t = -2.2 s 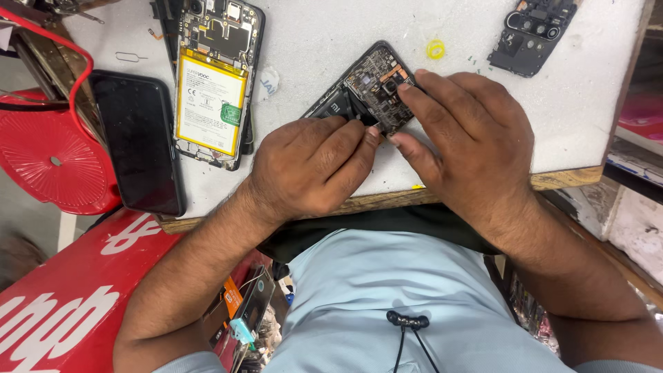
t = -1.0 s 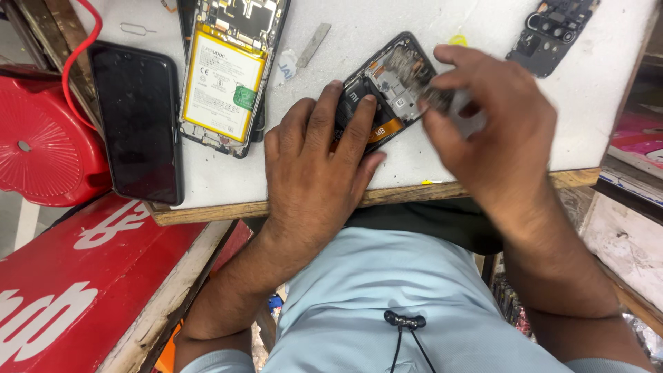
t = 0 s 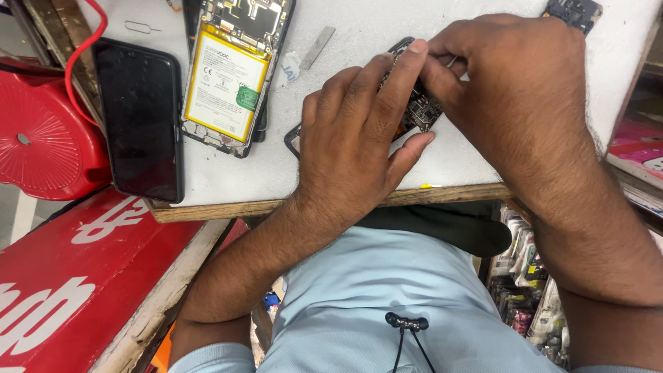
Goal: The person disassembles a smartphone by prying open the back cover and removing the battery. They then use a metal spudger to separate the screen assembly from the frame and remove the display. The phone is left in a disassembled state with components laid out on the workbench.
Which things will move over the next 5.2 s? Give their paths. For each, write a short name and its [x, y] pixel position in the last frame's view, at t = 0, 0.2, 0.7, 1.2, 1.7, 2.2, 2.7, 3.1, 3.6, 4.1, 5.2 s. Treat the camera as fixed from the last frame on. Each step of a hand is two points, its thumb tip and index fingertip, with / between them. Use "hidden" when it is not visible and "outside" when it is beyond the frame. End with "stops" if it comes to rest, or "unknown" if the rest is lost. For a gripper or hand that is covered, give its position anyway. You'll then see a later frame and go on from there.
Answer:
opened Mi smartphone with black battery and orange flex cable: [368, 109] [372, 106] [361, 104] [384, 106] [440, 94] [429, 94] [436, 90] [437, 94] [438, 96] [442, 99] [452, 95]
phone motherboard with camera modules: [414, 99] [419, 101] [465, 108] [536, 48] stops
left hand: [429, 139]/[414, 55] [430, 136]/[411, 61] [449, 170]/[436, 93] [374, 171]/[346, 99] [406, 176]/[409, 158] [409, 200]/[413, 161] [372, 179]/[377, 158] [372, 175]/[385, 157] [373, 171]/[387, 154] [377, 170]/[385, 168] [390, 182]/[397, 155]
right hand: [422, 58]/[440, 52] [418, 53]/[449, 58] [490, 110]/[493, 60] [555, 91]/[585, 42] [532, 78]/[413, 67] [517, 78]/[399, 58] [487, 86]/[403, 68] [498, 83]/[407, 72] [496, 91]/[405, 71] [499, 94]/[398, 86] [514, 86]/[412, 73]

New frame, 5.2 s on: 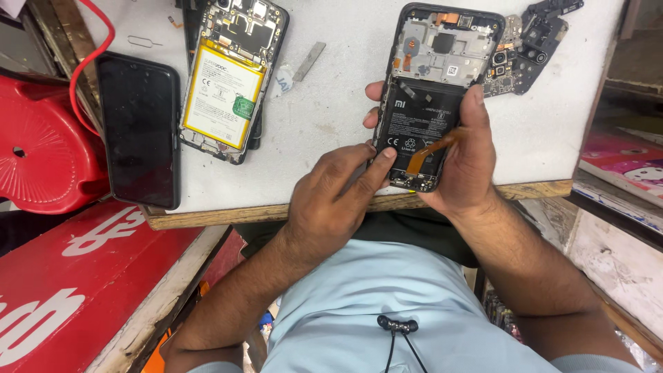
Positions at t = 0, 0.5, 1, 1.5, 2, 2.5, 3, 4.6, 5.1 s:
opened Mi smartphone with black battery and orange flex cable: [435, 98] [430, 94] [432, 98] [430, 97] [426, 97] [424, 94] [435, 98] [412, 122] [420, 114]
left hand: [382, 180]/[388, 153] [383, 177]/[385, 157] [384, 177]/[384, 159] [384, 178]/[387, 163] [371, 172]/[380, 154] [369, 190]/[366, 178] [300, 166]/[290, 149] outside outside
right hand: [487, 90]/[399, 82] [483, 90]/[396, 86] [483, 89]/[398, 85] [481, 89]/[396, 85] [477, 95]/[394, 75] [475, 81]/[385, 75] [490, 86]/[400, 70] [476, 98]/[383, 90] [484, 83]/[386, 81]

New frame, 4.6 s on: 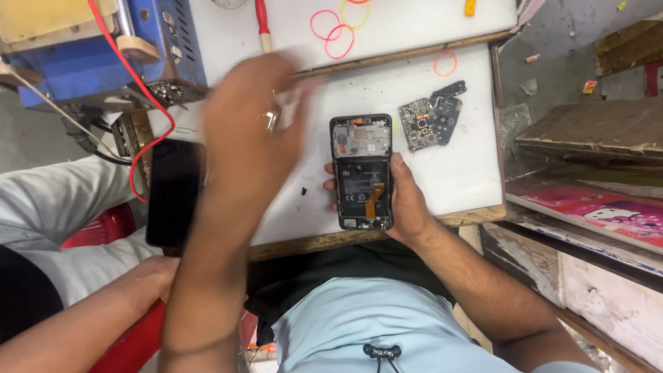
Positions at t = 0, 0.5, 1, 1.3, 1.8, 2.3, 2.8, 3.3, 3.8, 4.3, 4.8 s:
opened Mi smartphone with black battery and orange flex cable: [363, 172] [368, 166] [370, 168] [372, 169] [361, 178] [360, 180] [366, 172] [366, 171] [377, 169] [386, 166] [391, 171]
thin metal spudger: hidden hidden hidden hidden hidden [72, 190] [294, 231] [322, 239] [322, 254] [301, 271] [303, 271]
left hand: [300, 81]/[285, 69] [450, 38]/[457, 21] unknown
right hand: [400, 151]/[341, 153] [405, 142]/[342, 146] [404, 147]/[351, 148] [404, 147]/[351, 150] [386, 156]/[340, 158] [384, 157]/[336, 158] [396, 152]/[343, 152] [404, 156]/[348, 147] [421, 165]/[358, 145] [426, 157]/[367, 144] [436, 171]/[361, 161]

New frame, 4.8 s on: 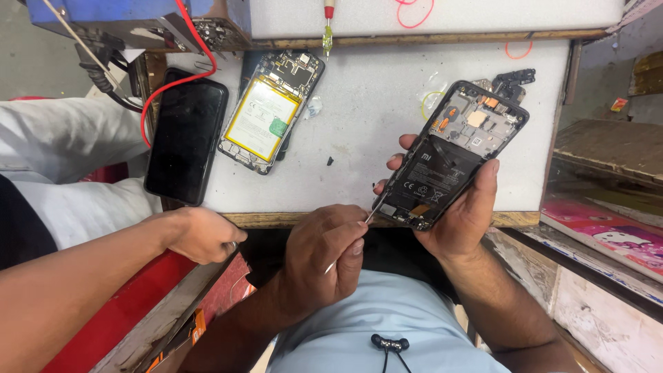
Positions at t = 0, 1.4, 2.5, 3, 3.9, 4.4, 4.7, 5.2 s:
opened Mi smartphone with black battery and orange flex cable: [449, 155] [443, 151] [418, 145] [421, 148] [426, 148] [423, 147] [409, 132] [411, 131]
thin metal spudger: [350, 243] [377, 233] [344, 226] [351, 220] [381, 237] [385, 220] [332, 199] [334, 191]
left hand: [362, 235]/[358, 223] [381, 241]/[381, 231] [343, 227]/[361, 210] [356, 233]/[362, 220] [372, 258]/[381, 247] [390, 248]/[391, 230] [341, 195]/[351, 181] [346, 189]/[353, 178]
right hand: [502, 161]/[415, 140] [486, 150]/[429, 124] [446, 143]/[414, 129] [395, 184]/[489, 102] [402, 196]/[477, 107] [399, 191]/[473, 104] [406, 169]/[459, 110] [409, 166]/[407, 129]

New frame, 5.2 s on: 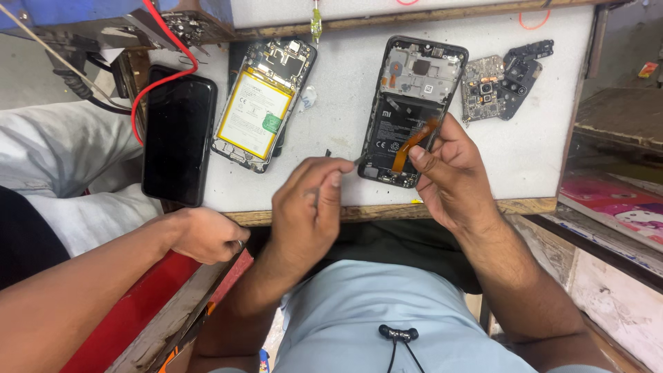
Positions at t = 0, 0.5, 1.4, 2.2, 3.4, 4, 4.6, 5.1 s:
opened Mi smartphone with black battery and orange flex cable: [412, 112] [414, 108] [405, 118] [410, 111] [380, 111] [398, 124] [400, 120] [406, 119]
thin metal spudger: [331, 180] [319, 174] hidden hidden hidden [286, 183] [315, 202] [321, 207]
left hand: [344, 178]/[351, 166] [321, 170]/[343, 169] [360, 163]/[357, 137] [367, 157]/[368, 139] [537, 60]/[545, 37] [284, 186]/[291, 166] [324, 195]/[325, 184] [330, 202]/[326, 191]
right hand: [412, 150]/[409, 110] [414, 144]/[411, 105] [405, 150]/[405, 113] [403, 148]/[405, 116] [389, 151]/[391, 138] [405, 162]/[400, 113] [407, 158]/[405, 108] [409, 153]/[408, 111]

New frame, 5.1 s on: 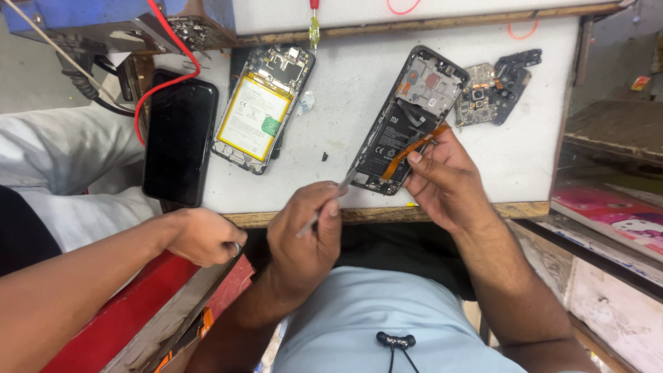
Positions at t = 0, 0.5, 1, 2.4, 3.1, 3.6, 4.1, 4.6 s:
opened Mi smartphone with black battery and orange flex cable: [408, 121] [416, 116] [421, 138] [403, 138] [400, 135] [398, 139] [403, 138] [400, 128]
thin metal spudger: [326, 205] [335, 206] [349, 231] [343, 242] [345, 236] [341, 234] [338, 231] [352, 237]
left hand: [335, 200]/[331, 189] [346, 210]/[347, 189] [362, 240]/[362, 226] [362, 229]/[369, 223] [356, 229]/[361, 218] [359, 225]/[369, 216] [350, 227]/[359, 221] [353, 243]/[363, 235]
right hand: [412, 154]/[410, 113] [417, 155]/[413, 121] [405, 178]/[493, 79] [389, 189]/[444, 78] [384, 184]/[443, 79] [385, 180]/[446, 78] [385, 180]/[468, 70] [385, 170]/[456, 57]

